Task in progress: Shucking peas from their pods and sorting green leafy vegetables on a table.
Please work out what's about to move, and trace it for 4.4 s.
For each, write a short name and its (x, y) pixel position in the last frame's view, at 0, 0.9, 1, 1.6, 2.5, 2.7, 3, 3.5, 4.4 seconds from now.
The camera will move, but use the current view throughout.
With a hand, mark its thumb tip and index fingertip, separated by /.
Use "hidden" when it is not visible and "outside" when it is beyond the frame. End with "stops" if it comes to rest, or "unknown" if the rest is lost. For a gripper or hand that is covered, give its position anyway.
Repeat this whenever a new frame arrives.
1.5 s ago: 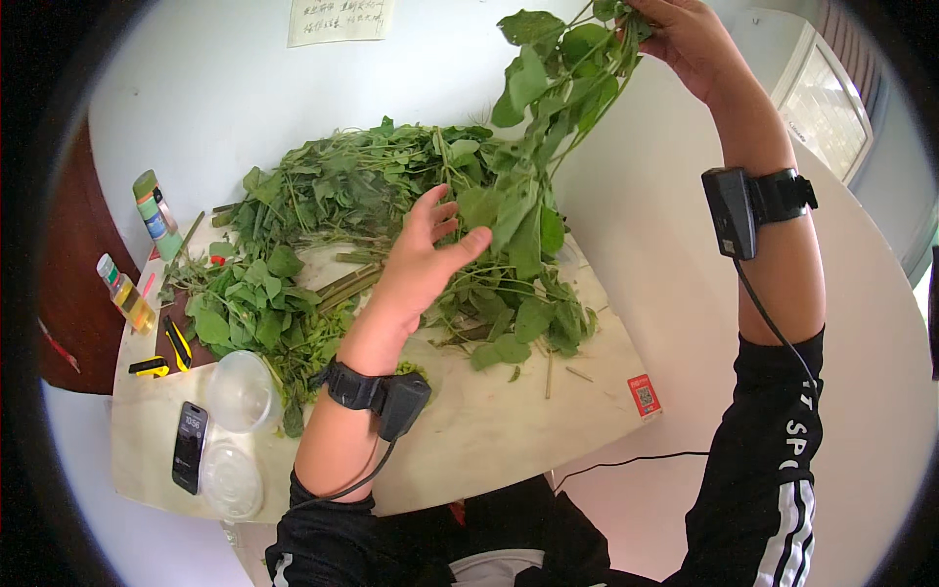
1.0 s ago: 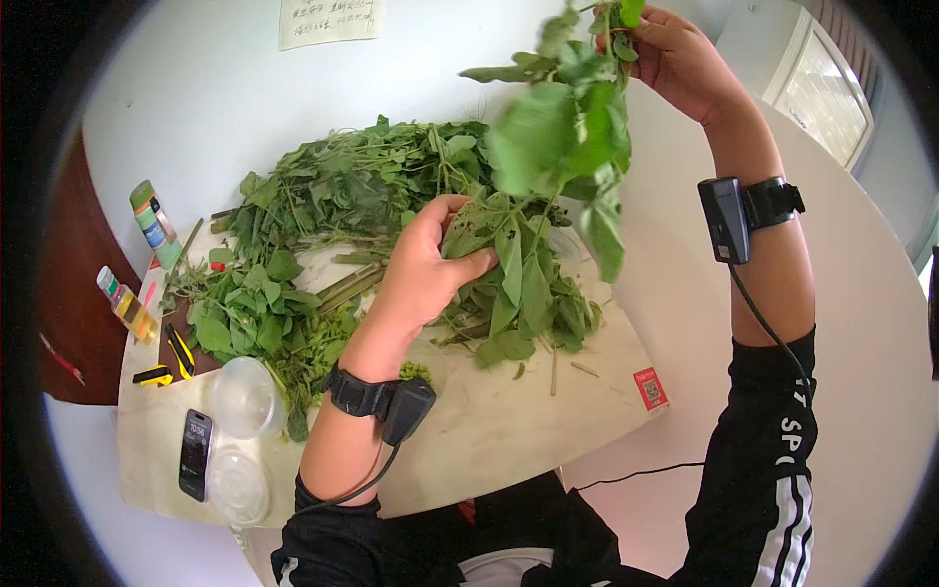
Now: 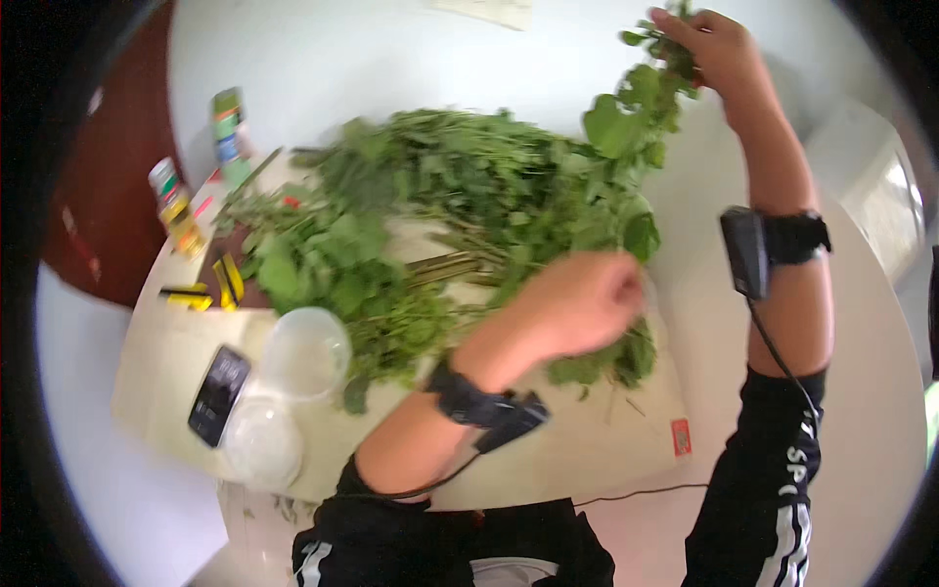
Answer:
bunch of leafy bean stems: (634, 117) (337, 247) stops
bunch of long bean stems with broad leaves: hidden hidden hidden (577, 335) (729, 262) (745, 266) (745, 279) (778, 313) (625, 289)
left hand: (633, 301)/(629, 298) (612, 406)/(624, 381) (606, 407)/(620, 381) (525, 241)/(514, 242) (559, 243)/(549, 243) (571, 260)/(561, 254) (604, 316)/(578, 293) (632, 339)/(623, 321) (519, 185)/(517, 188)
right hand: (654, 11)/(679, 39) (426, 127)/(442, 84) (469, 127)/(480, 90) (548, 307)/(549, 278) (749, 207)/(724, 200) (775, 201)/(747, 194) (778, 203)/(747, 196) (834, 242)/(785, 234) (589, 253)/(603, 251)

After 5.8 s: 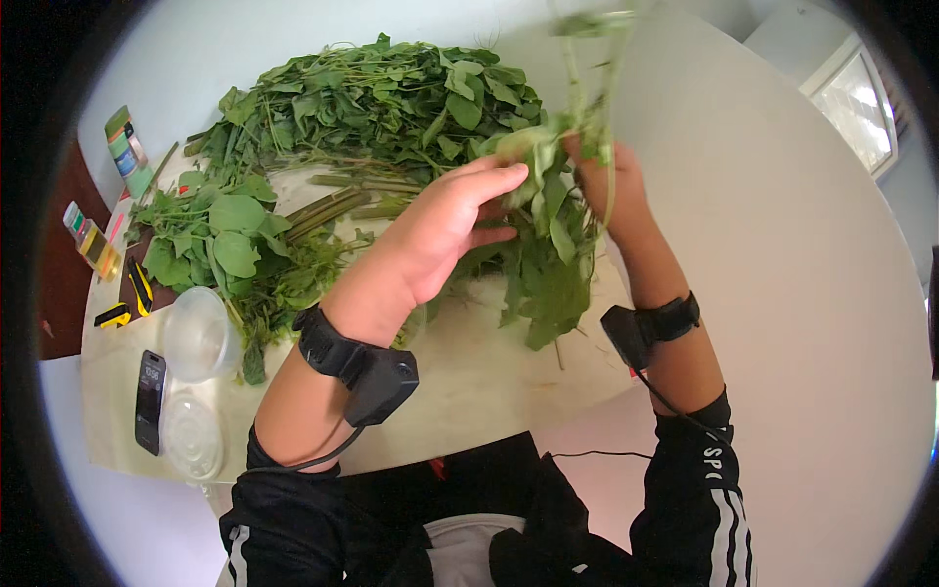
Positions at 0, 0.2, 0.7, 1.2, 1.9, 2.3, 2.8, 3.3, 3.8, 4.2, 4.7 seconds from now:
bunch of long bean stems with broad leaves: (575, 183) (635, 201) (560, 241) (705, 193) (675, 200) (478, 220) (483, 201) (628, 167) (678, 159) (692, 150) (678, 129)
left hand: (520, 168)/(535, 167) (518, 170)/(533, 165) (500, 161)/(519, 158) (515, 178)/(505, 170) (389, 91)/(418, 101) (230, 84)/(244, 82) (225, 89)/(237, 92) (276, 79)/(286, 84) (490, 157)/(494, 174) (486, 154)/(492, 164) (487, 160)/(488, 181)
right hand: (556, 148)/(553, 148) (636, 115)/(621, 117) (535, 178)/(535, 188) (749, 105)/(730, 120) (670, 83)/(655, 99) (436, 189)/(463, 177) (474, 161)/(490, 159) (677, 103)/(647, 77) (696, 61)/(710, 92) (684, 27)/(699, 39) (749, 19)/(738, 25)

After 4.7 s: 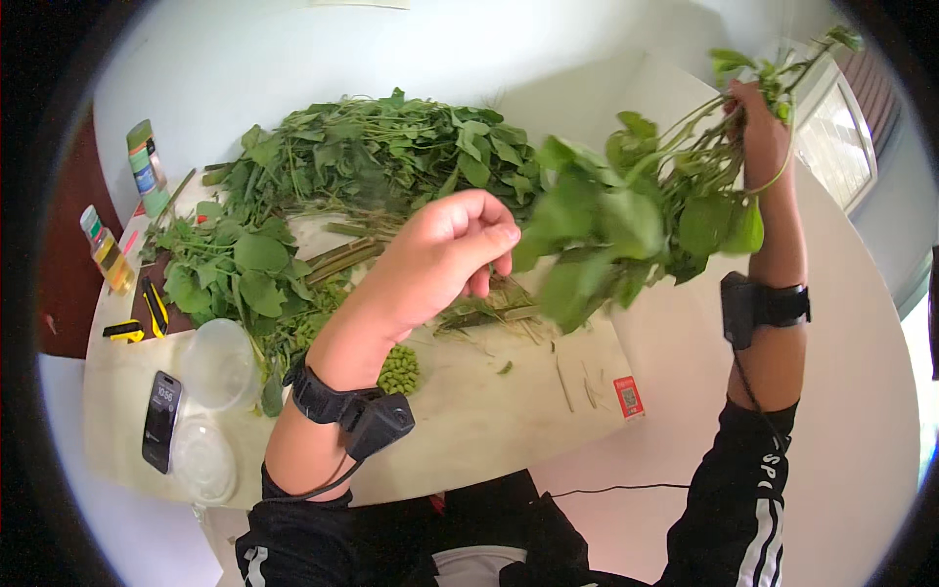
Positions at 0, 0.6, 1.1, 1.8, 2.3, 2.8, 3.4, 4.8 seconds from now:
bunch of long bean stems with broad leaves: (668, 191) (501, 82) (205, 252) (247, 213) (247, 213) (218, 234) (175, 275) (260, 184)
left hand: (510, 229)/(508, 246) (270, 114)/(277, 136) (181, 150)/(197, 150) (145, 187)/(151, 198) (126, 205)/(127, 215) (113, 219)/(113, 243) (271, 136)/(289, 143) (168, 165)/(169, 177)
right hand: (732, 81)/(723, 86) outside (188, 227)/(181, 173) (270, 319)/(260, 267) (262, 289)/(264, 274) (280, 259)/(276, 228) (219, 297)/(208, 218) (305, 156)/(300, 126)

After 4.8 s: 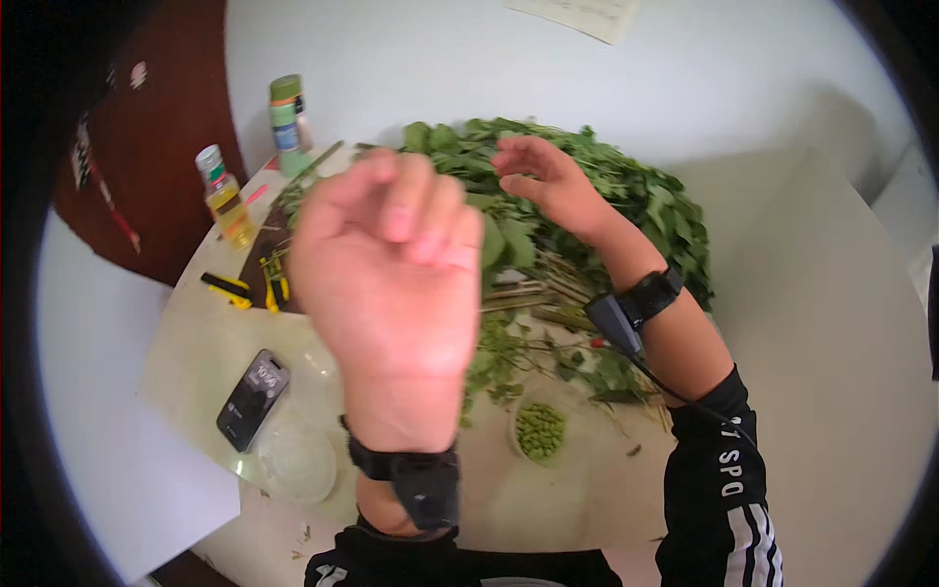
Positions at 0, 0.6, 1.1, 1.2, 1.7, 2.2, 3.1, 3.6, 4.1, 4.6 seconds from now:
leafy branched bean stalks: hidden hidden hidden hidden (562, 201) (557, 198) (634, 143) (695, 110) (660, 206) (581, 198)
left hand: (369, 161)/(376, 184) (362, 168)/(372, 185) (350, 167)/(358, 180) (337, 167)/(349, 182) (353, 160)/(365, 174) unknown
right hand: (503, 184)/(498, 147) (432, 223)/(462, 156) (395, 261)/(393, 221) (395, 277)/(400, 222) (525, 232)/(517, 225) (523, 233)/(516, 220) (681, 110)/(676, 108) (748, 58)/(742, 59) (688, 172)/(697, 155) (574, 233)/(568, 188)

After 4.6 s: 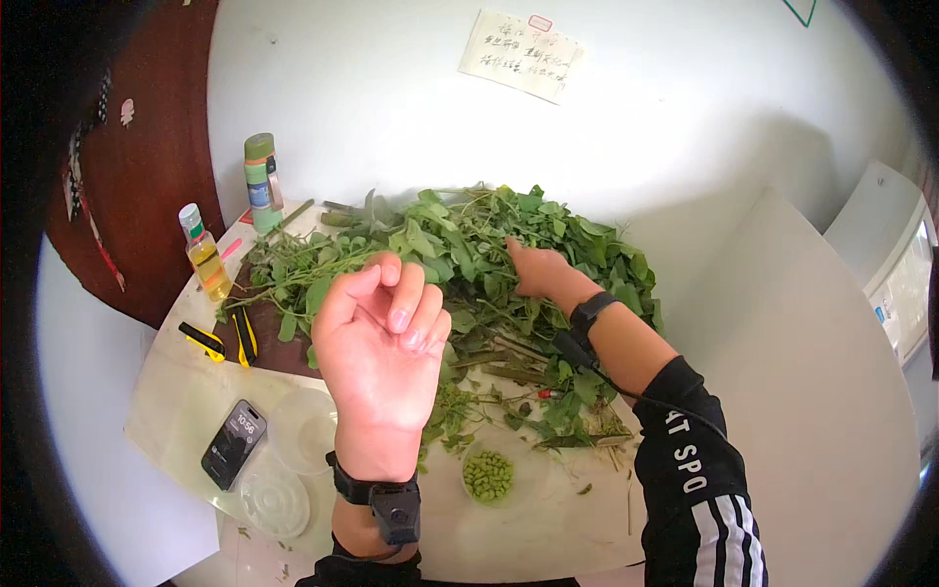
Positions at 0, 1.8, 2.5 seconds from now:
left hand: (371, 268)/(383, 283) (719, 402)/(716, 338) (705, 376)/(700, 323)
right hand: (514, 291)/(509, 247) (789, 204)/(792, 200) (844, 255)/(837, 264)

